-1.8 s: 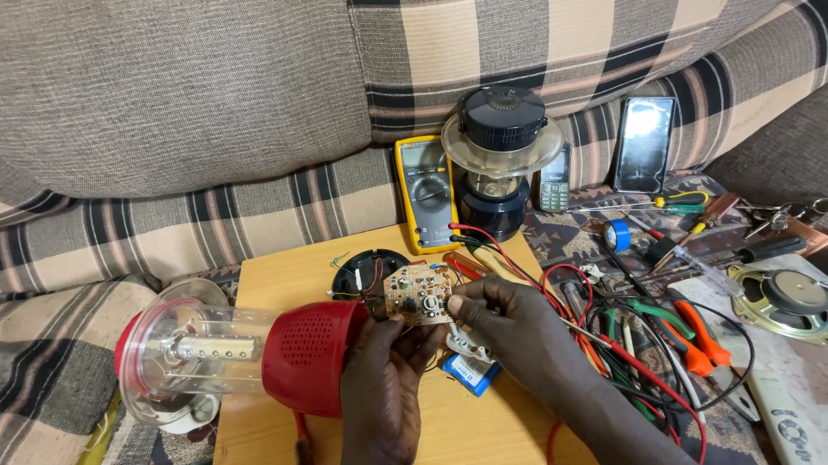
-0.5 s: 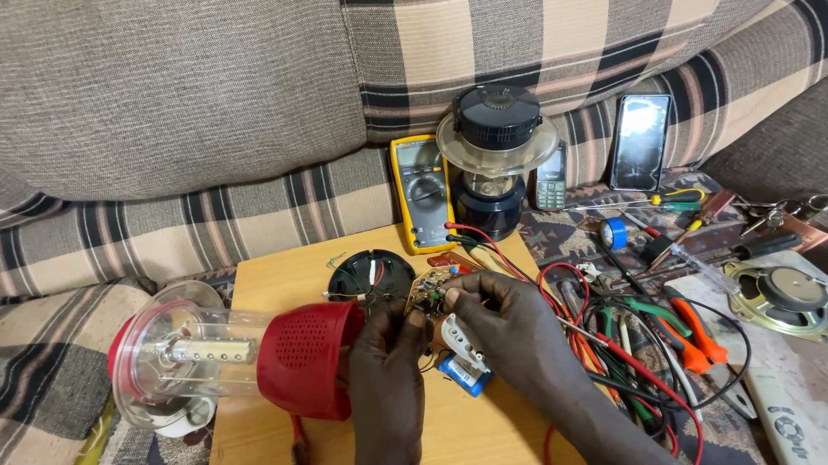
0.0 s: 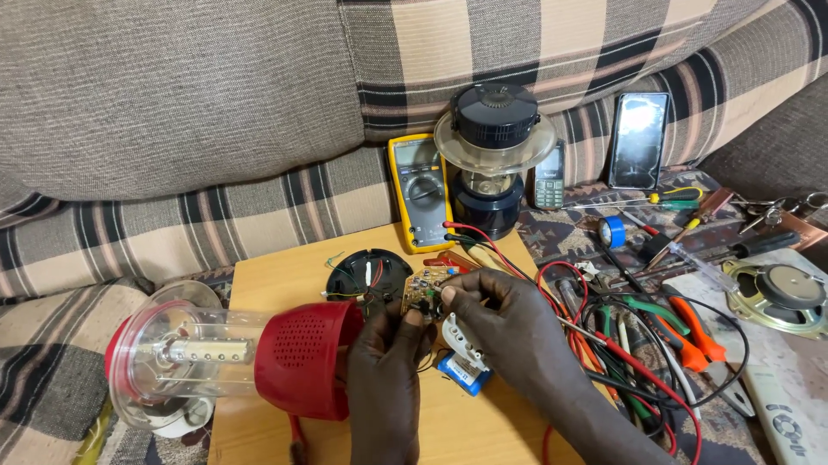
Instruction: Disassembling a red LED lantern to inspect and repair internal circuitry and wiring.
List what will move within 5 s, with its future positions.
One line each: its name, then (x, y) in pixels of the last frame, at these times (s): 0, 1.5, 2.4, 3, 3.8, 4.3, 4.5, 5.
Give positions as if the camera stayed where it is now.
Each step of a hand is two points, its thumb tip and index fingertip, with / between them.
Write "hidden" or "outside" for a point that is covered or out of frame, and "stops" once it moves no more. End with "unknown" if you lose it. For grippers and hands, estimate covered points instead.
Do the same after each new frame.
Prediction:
small circuit board with wires: (428, 293) (418, 294) (421, 293) (417, 303) (420, 322) (414, 325) stops
white plastic plate with holes: (462, 342) (471, 346) (468, 355) (479, 339) (480, 352) (484, 312) (479, 307) (475, 288)
left hand: (414, 312)/(416, 293) (400, 311)/(396, 300) (401, 313)/(396, 302) (389, 305)/(382, 290) (388, 302)/(392, 289) (379, 304)/(376, 292) (378, 304)/(371, 293) (380, 305)/(367, 294)
right hand: (446, 291)/(441, 303) (457, 293)/(455, 309) (448, 300)/(446, 318) (465, 285)/(462, 304) (451, 301)/(444, 310) (491, 295)/(474, 286) (493, 298)/(476, 277) (485, 281)/(476, 270)

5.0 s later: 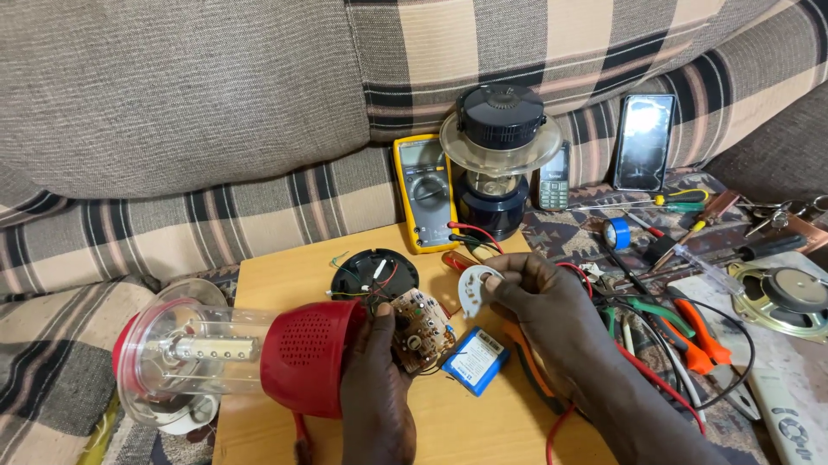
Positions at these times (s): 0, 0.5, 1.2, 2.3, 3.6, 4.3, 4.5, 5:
white plastic plate with holes: (479, 289) (462, 301) (444, 337) (424, 326) (420, 330) stops
left hand: (384, 305)/(371, 294) (386, 305)/(377, 289) (382, 305)/(381, 292) (384, 306)/(391, 294) stops
right hand: (489, 282)/(480, 271) (446, 307)/(460, 309) (458, 321)/(454, 302) (444, 317)/(444, 304) (441, 324)/(437, 311) (440, 329)/(435, 319) stops

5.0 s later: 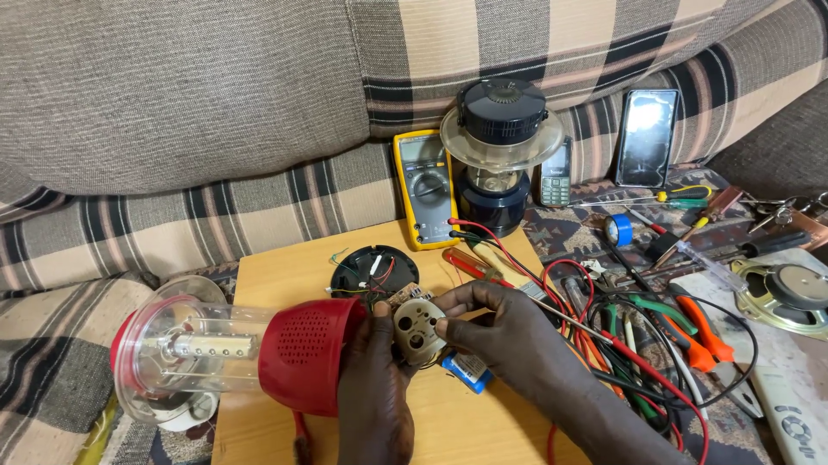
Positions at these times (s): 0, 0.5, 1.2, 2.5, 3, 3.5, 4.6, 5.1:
white plastic plate with holes: (419, 329) (419, 330) (419, 329) (417, 328) (421, 319) (462, 303) (470, 289) (470, 289)
left hand: (380, 303)/(394, 293) (379, 302)/(398, 287) (378, 302)/(397, 287) (379, 302)/(397, 288) (375, 303)/(390, 295) (377, 303)/(367, 291) (382, 303)/(387, 292) (380, 304)/(389, 291)
right hand: (439, 327)/(433, 316) (440, 325)/(432, 315) (440, 325)/(434, 316) (439, 323)/(432, 315) (444, 314)/(434, 304) (483, 295)/(472, 292) (418, 335)/(429, 328) (421, 336)/(424, 319)

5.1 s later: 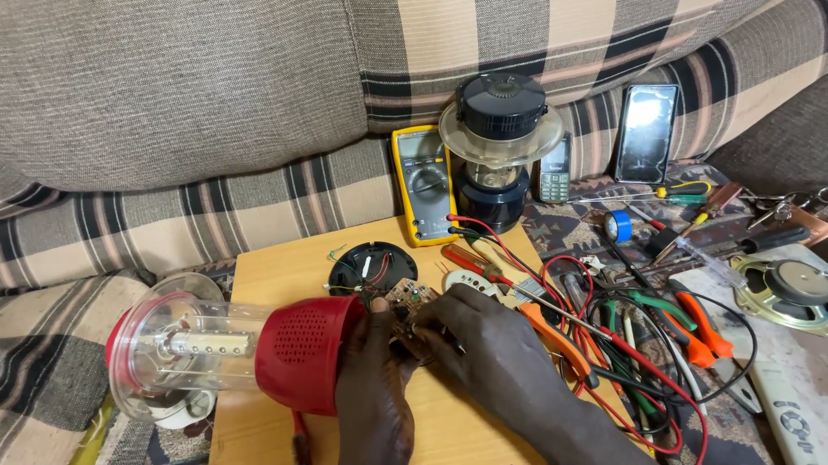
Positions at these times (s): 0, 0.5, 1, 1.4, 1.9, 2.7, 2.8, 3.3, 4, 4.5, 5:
small circuit board with wires: (410, 313) (410, 315) (415, 303) (415, 301) (414, 294) (425, 294) stops
left hand: (379, 301)/(388, 289) (372, 296)/(390, 286) (379, 295)/(398, 279) (387, 295)/(410, 286) (401, 303)/(399, 287) (402, 305)/(394, 292) (402, 305)/(395, 292) (404, 309)/(393, 293) (404, 306)/(396, 292) (406, 306)/(397, 293) (398, 303)/(396, 289)
right hand: (420, 333)/(422, 317) (427, 319)/(423, 314) (428, 311)/(421, 308) (429, 309)/(429, 311) (431, 314)/(427, 293) (454, 295)/(446, 294) (453, 296)/(445, 296) (454, 295)/(439, 297) (452, 296)/(443, 295) (449, 297)/(442, 293) (457, 288)/(443, 290)

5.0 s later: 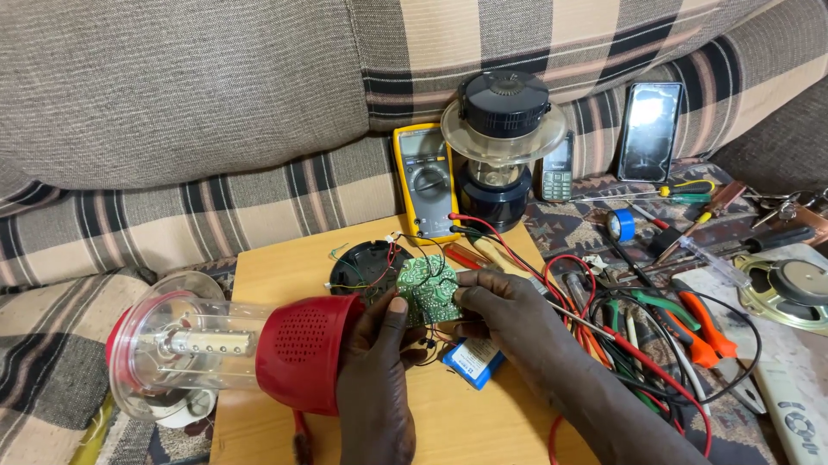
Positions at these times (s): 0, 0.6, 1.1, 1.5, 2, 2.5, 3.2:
small circuit board with wires: (428, 289) (429, 288) (427, 288) (429, 287) (429, 284) (429, 282) (398, 315)
left hand: (399, 302)/(397, 287) (400, 304)/(397, 286) (400, 303)/(397, 286) (402, 303)/(399, 286) (399, 301)/(397, 285) (425, 317)/(404, 285) (355, 290)/(398, 283)
right hand: (458, 287)/(444, 289) (464, 288)/(448, 284) (446, 295)/(438, 294) (448, 295)/(430, 299) (464, 286)/(442, 278) (461, 286)/(437, 278) (431, 334)/(411, 308)

